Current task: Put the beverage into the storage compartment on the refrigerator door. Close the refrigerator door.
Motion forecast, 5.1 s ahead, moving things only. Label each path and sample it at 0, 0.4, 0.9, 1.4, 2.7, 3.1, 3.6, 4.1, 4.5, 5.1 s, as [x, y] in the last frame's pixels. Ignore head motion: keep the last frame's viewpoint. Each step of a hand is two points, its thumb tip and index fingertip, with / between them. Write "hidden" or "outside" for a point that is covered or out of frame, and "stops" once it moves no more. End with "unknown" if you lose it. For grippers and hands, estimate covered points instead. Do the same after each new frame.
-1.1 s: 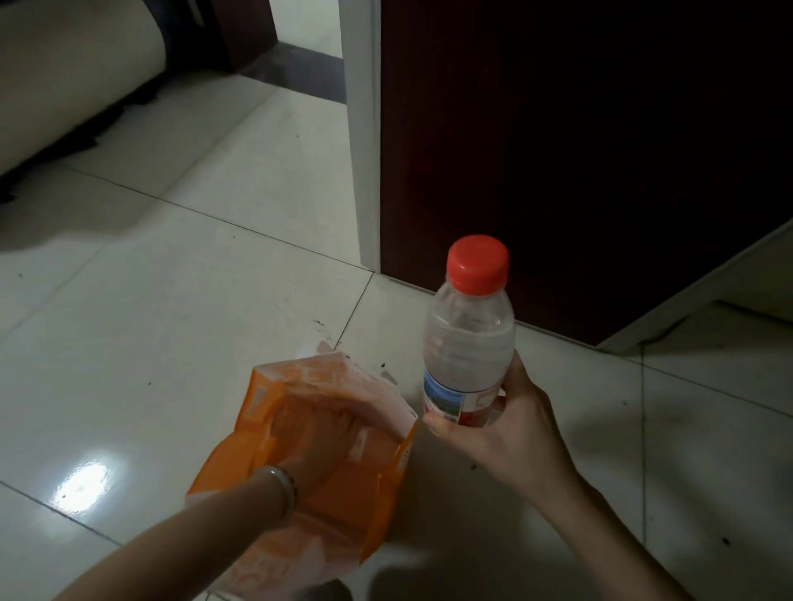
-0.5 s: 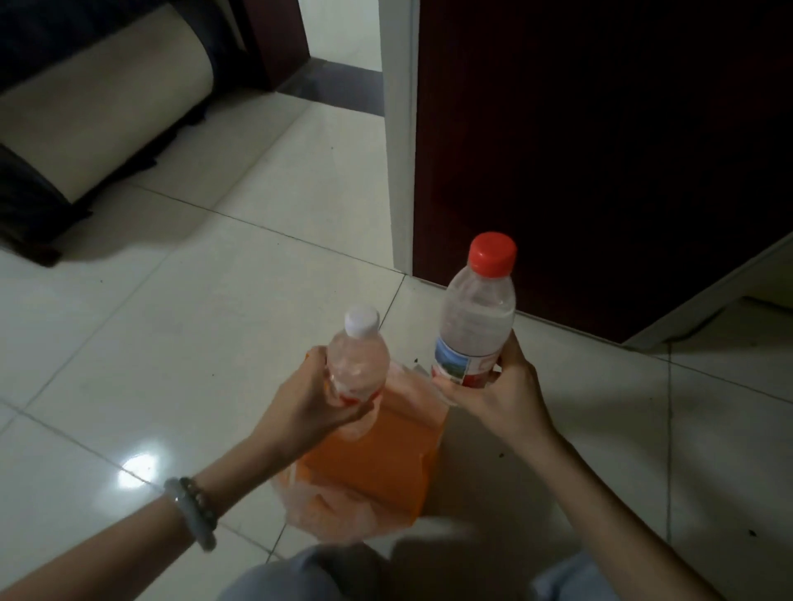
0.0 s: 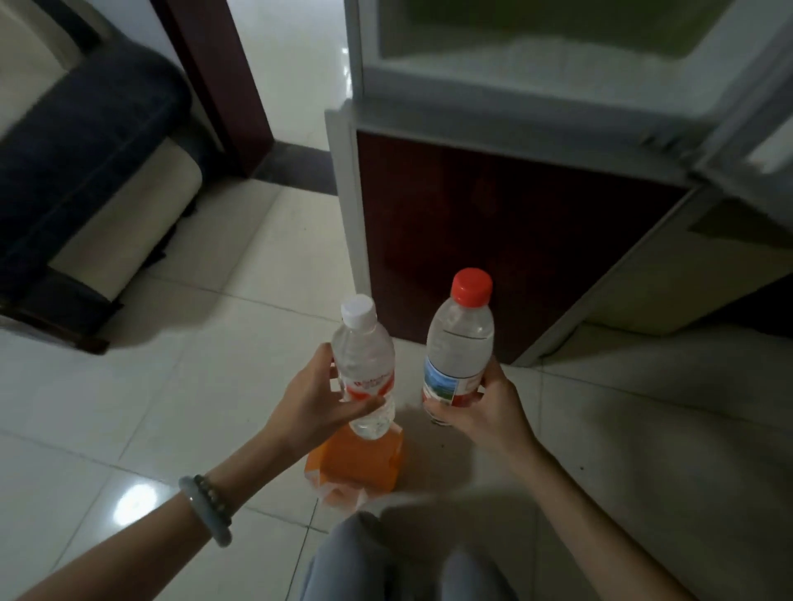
red-capped water bottle: [457, 348] [572, 278] outside outside outside outside outside outside outside hidden
white-capped water bottle: [364, 367] [442, 260] [758, 227] outside outside outside outside outside outside hidden
left hand: [384, 395]/[357, 340] [638, 129]/[529, 5] unknown
right hand: [422, 407]/[448, 350] [676, 300]/[758, 170] unknown

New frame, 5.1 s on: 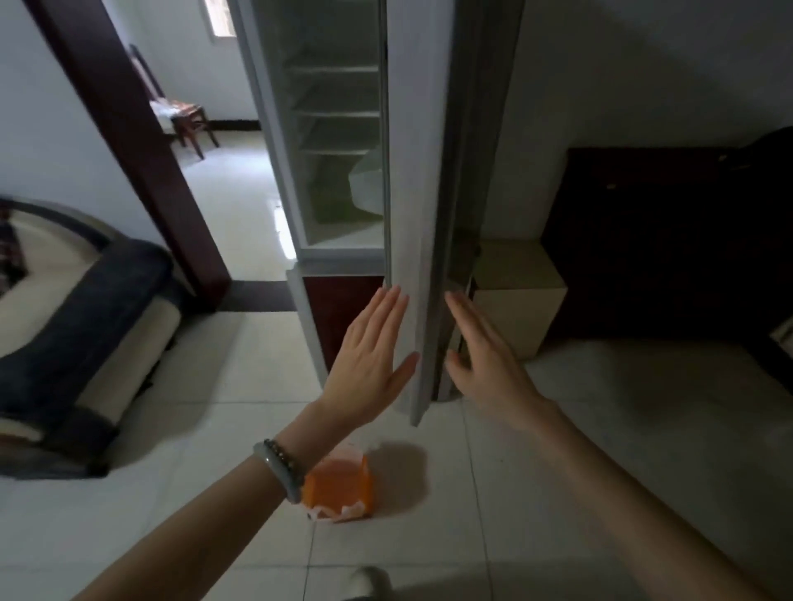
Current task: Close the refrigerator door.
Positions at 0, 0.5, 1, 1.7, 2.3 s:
upper refrigerator door: [446, 161] [386, 110] [353, 89] [359, 77] [368, 74]
left hand: [421, 350]/[403, 294] [318, 285]/[289, 236] [264, 237]/[236, 190] [283, 193]/[255, 151] [281, 189]/[259, 140]
right hand: [443, 349]/[449, 287] [350, 284]/[341, 235] [303, 233]/[288, 189] [315, 201]/[292, 167] [311, 184]/[297, 160]

